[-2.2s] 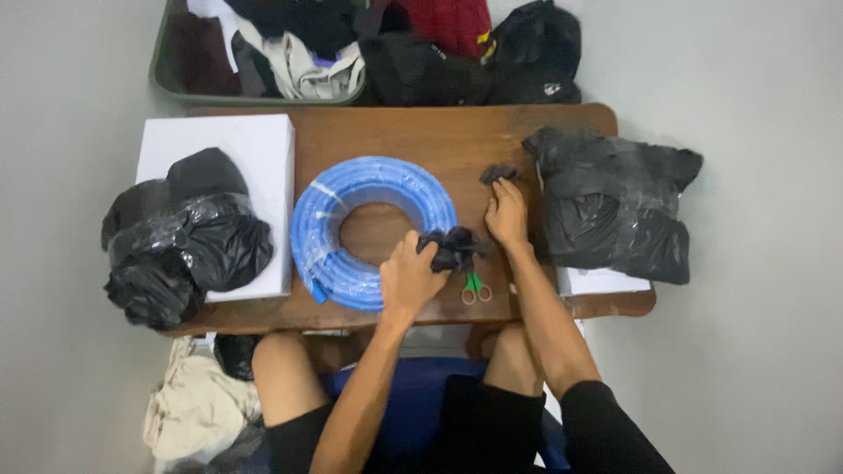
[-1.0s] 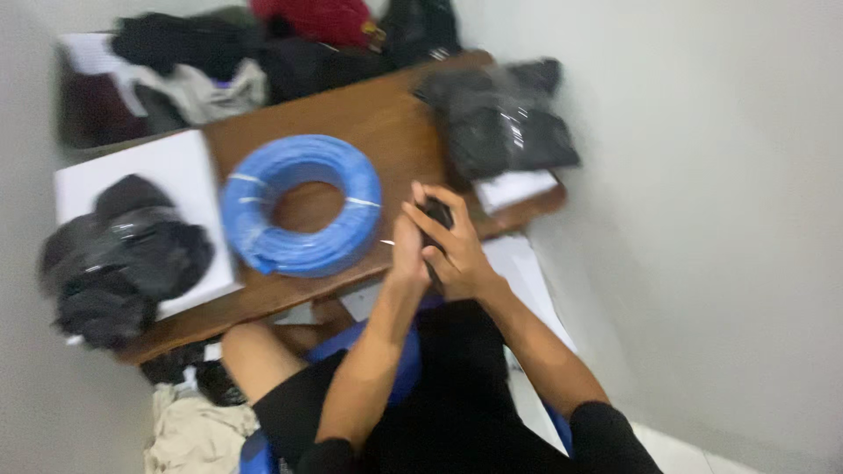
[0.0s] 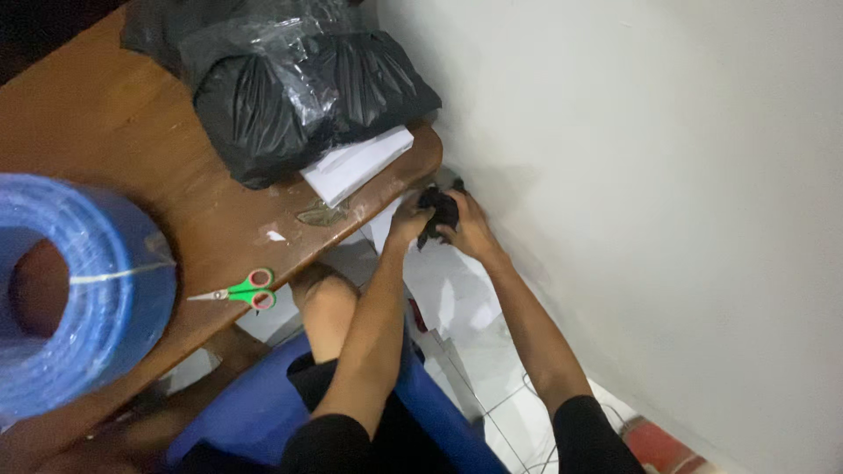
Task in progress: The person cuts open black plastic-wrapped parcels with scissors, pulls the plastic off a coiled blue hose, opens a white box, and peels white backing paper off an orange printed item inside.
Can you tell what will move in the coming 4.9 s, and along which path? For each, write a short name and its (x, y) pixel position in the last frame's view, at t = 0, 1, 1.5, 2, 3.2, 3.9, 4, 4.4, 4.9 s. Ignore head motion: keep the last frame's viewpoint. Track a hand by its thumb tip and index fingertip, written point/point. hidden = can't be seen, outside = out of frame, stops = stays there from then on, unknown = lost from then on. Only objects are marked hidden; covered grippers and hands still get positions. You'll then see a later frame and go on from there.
crumpled black plastic scraps: (440, 213) (407, 272) stops
coiled blue hose: (53, 290) (53, 290) (53, 290) outside outside outside stops
left hand: (431, 207)/(428, 189) (437, 221)/(433, 212) (134, 368)/(127, 330) (15, 354)/outside (101, 321)/(72, 286) outside outside outside outside
right hand: (440, 228)/(448, 191) (432, 222)/(422, 177) (132, 336)/(123, 324) (46, 391)/(19, 345) (126, 282)/(130, 268) (0, 371)/(14, 343) (26, 358)/(54, 342) (62, 320)/(87, 291) (54, 319)/(100, 324)

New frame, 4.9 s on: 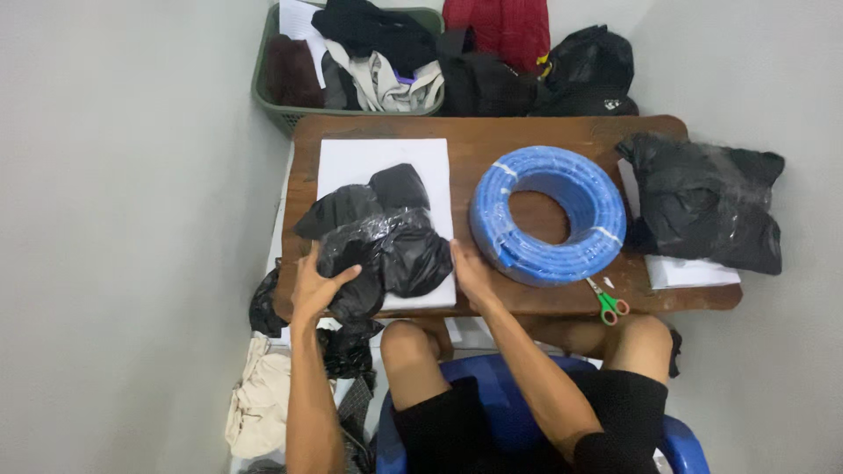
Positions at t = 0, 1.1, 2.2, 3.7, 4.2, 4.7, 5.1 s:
coiled blue hose: (547, 215) (547, 215) (558, 211) (420, 208) (413, 205) (390, 187) (360, 155)
white paper-wrapped box: (385, 221) (606, 200) (658, 238) (535, 225) (551, 220) stops
taped black plastic parcel: (375, 241) (389, 230) (649, 248) (521, 232) (546, 228) stops
left hand: (361, 272)/(323, 240) (380, 256)/(339, 233) (503, 214)/(474, 206) (495, 255)/(473, 221) (461, 248)/(436, 223) (426, 257)/(403, 222) (401, 217)/(368, 189)
right hand: (452, 244)/(444, 262) (646, 263)/(630, 252) (723, 321)/(707, 296) (588, 260)/(580, 244) (535, 250)/(540, 228) (430, 258)/(411, 221) (403, 224)/(386, 189)

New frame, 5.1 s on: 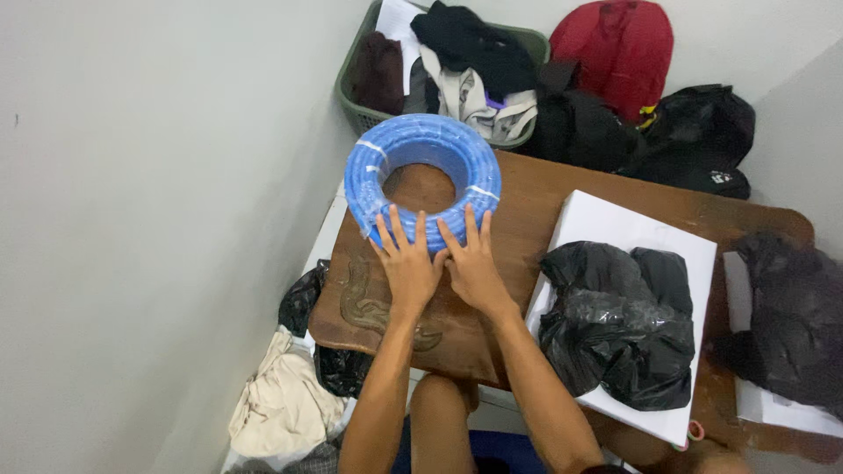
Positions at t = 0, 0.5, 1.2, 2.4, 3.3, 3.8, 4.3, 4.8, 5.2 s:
white paper-wrapped box: (623, 313) (623, 313) (623, 313) (616, 300) (597, 289) (599, 302) (589, 333) (576, 324) (576, 324)
taped black plastic parcel: (616, 324) (606, 321) (451, 312) (352, 325) stops
green-handled scissors: (693, 432) (693, 432) (693, 432) hidden (659, 393) (746, 436) (668, 450) (642, 426) (639, 419)
left hand: (447, 252)/(420, 214) (547, 299)/(514, 270) (385, 291)/(373, 278) (549, 321)/(539, 304) (584, 316)/(557, 293) (585, 347)/(585, 311) (554, 364)/(552, 325) (564, 314)/(544, 308) (553, 309)/(551, 306)
right hand: (448, 262)/(440, 222) (628, 319)/(656, 302) (489, 349)/(514, 313) (667, 370)/(664, 349) (648, 391)/(652, 384) (696, 407)/(681, 396) (631, 429)/(612, 394) (607, 406)/(590, 380) (614, 379)/(584, 380)

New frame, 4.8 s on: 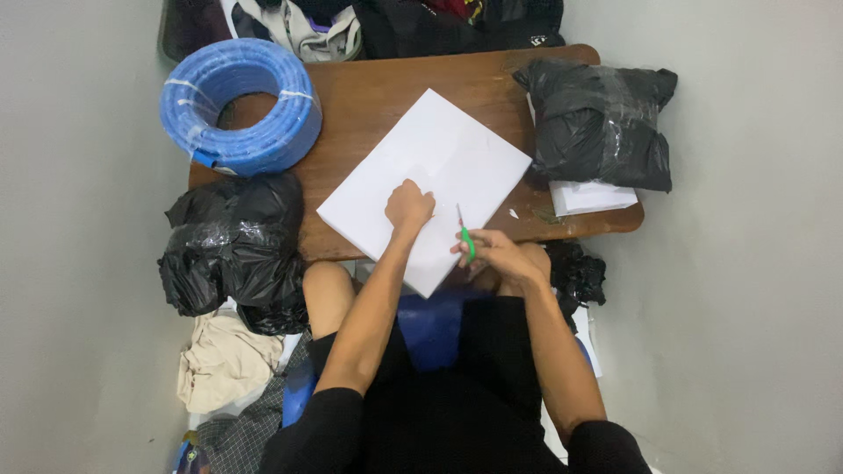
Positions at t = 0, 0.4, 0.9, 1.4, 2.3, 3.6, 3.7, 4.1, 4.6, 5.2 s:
white paper-wrapped box: (425, 190) (425, 190) (425, 190) (425, 190) (425, 190) (425, 190) (425, 190) (418, 192) (429, 213) (425, 214)
green-handled scissors: (466, 237) (455, 227) (454, 216) (447, 203) (439, 205) (474, 180) (462, 183) (455, 187) (451, 240) (516, 211)
left hand: (430, 196)/(416, 197) (419, 193)/(419, 193) (419, 194)/(417, 192) (420, 197)/(418, 195) (420, 196)/(417, 193) (421, 192)/(424, 184) (422, 192)/(425, 184) (418, 192)/(414, 187) (422, 201)/(423, 200) (421, 216)/(425, 208)
right hand: (463, 246)/(456, 236) (459, 222)/(444, 234) (453, 229)/(445, 232) (449, 202)/(446, 219) (440, 215)/(437, 221) (486, 195)/(474, 207) (470, 212)/(467, 207) (459, 217)/(470, 181) (447, 262)/(473, 238) (507, 223)/(534, 202)

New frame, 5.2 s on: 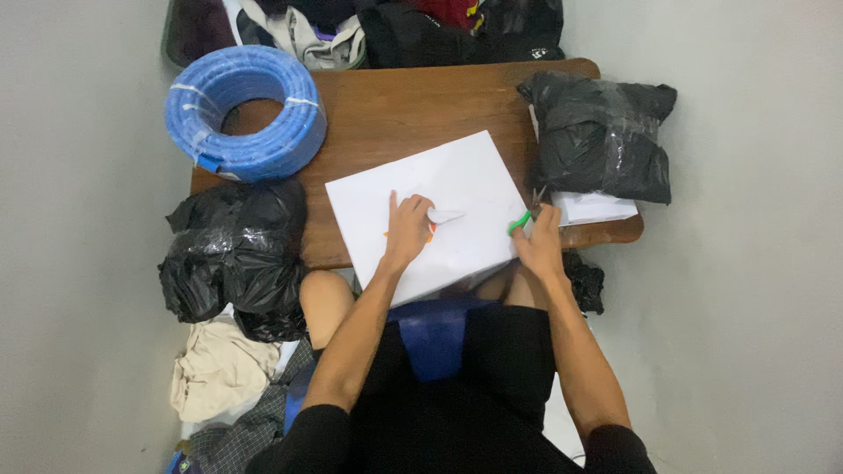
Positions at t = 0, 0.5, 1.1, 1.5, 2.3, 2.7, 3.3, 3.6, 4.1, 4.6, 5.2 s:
white paper-wrapped box: (432, 217) (439, 233) stops
green-handled scissors: (527, 215) (520, 248) (455, 253) (465, 254) (447, 246) (450, 240) (440, 232) (444, 238) (452, 235) (438, 239) (421, 223)
torn piece of white paper: hidden hidden hidden hidden hidden (406, 217) (409, 220) (382, 208) (404, 209) (405, 212) (385, 215)
left hand: (429, 218)/(433, 211) (420, 226)/(432, 221) (410, 239)/(428, 233) (419, 244)/(423, 232) (406, 241)/(425, 232) (412, 221)/(412, 217) (408, 226)/(406, 221) (388, 216)/(388, 210) (413, 220)/(411, 205) (416, 229)/(407, 209) (399, 215)/(395, 210)
right hand: (514, 226)/(540, 206) (512, 266)/(532, 240) (458, 240)/(447, 258) (461, 248)/(455, 267) (447, 251)/(443, 260) (447, 255)/(438, 247) (452, 244)/(451, 228) (452, 252)/(454, 238) (442, 241)/(449, 253) (432, 223)/(435, 251) (413, 223)/(421, 239)

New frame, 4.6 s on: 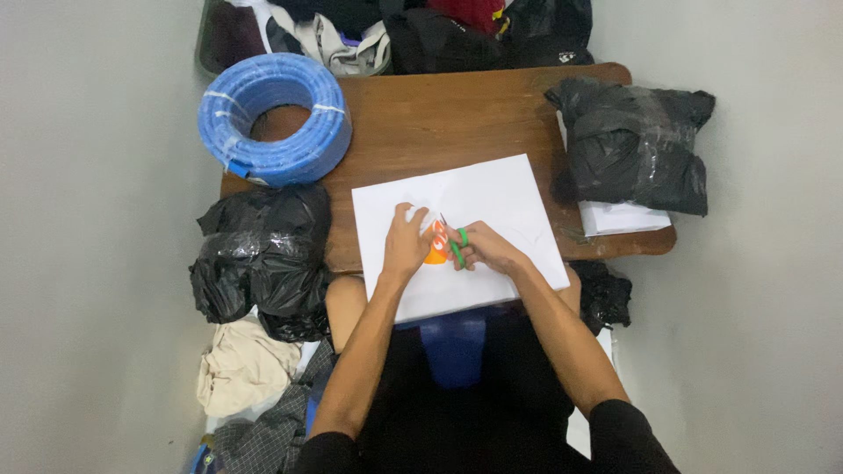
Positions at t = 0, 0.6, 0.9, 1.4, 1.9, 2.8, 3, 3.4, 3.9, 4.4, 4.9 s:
green-handled scissors: (454, 244) (437, 227) (451, 229) (453, 225) (455, 228) (441, 226) (443, 222) (456, 219) (474, 220) stops
torn piece of white paper: (421, 216) (402, 219) (390, 213) (414, 213) (381, 228) (397, 244) (415, 243) (427, 238) (430, 227) (423, 233) (428, 236)
left hand: (432, 233)/(424, 212) (416, 219)/(411, 213) (397, 215)/(393, 205) (422, 219)/(414, 210) (384, 231)/(378, 218) (434, 262)/(418, 239) (450, 260)/(439, 236) (458, 253)/(447, 233) (431, 233)/(419, 202) (419, 243)/(420, 212) (426, 237)/(426, 212)
right hand: (449, 227)/(451, 255) (430, 228)/(437, 243) (451, 240)/(446, 247) (439, 239)/(443, 229) (440, 240)/(450, 229) (437, 246)/(440, 219) (441, 243)/(440, 222) (453, 240)/(463, 213) (478, 230)/(487, 219) (441, 258)/(447, 230) (428, 269)/(436, 218)

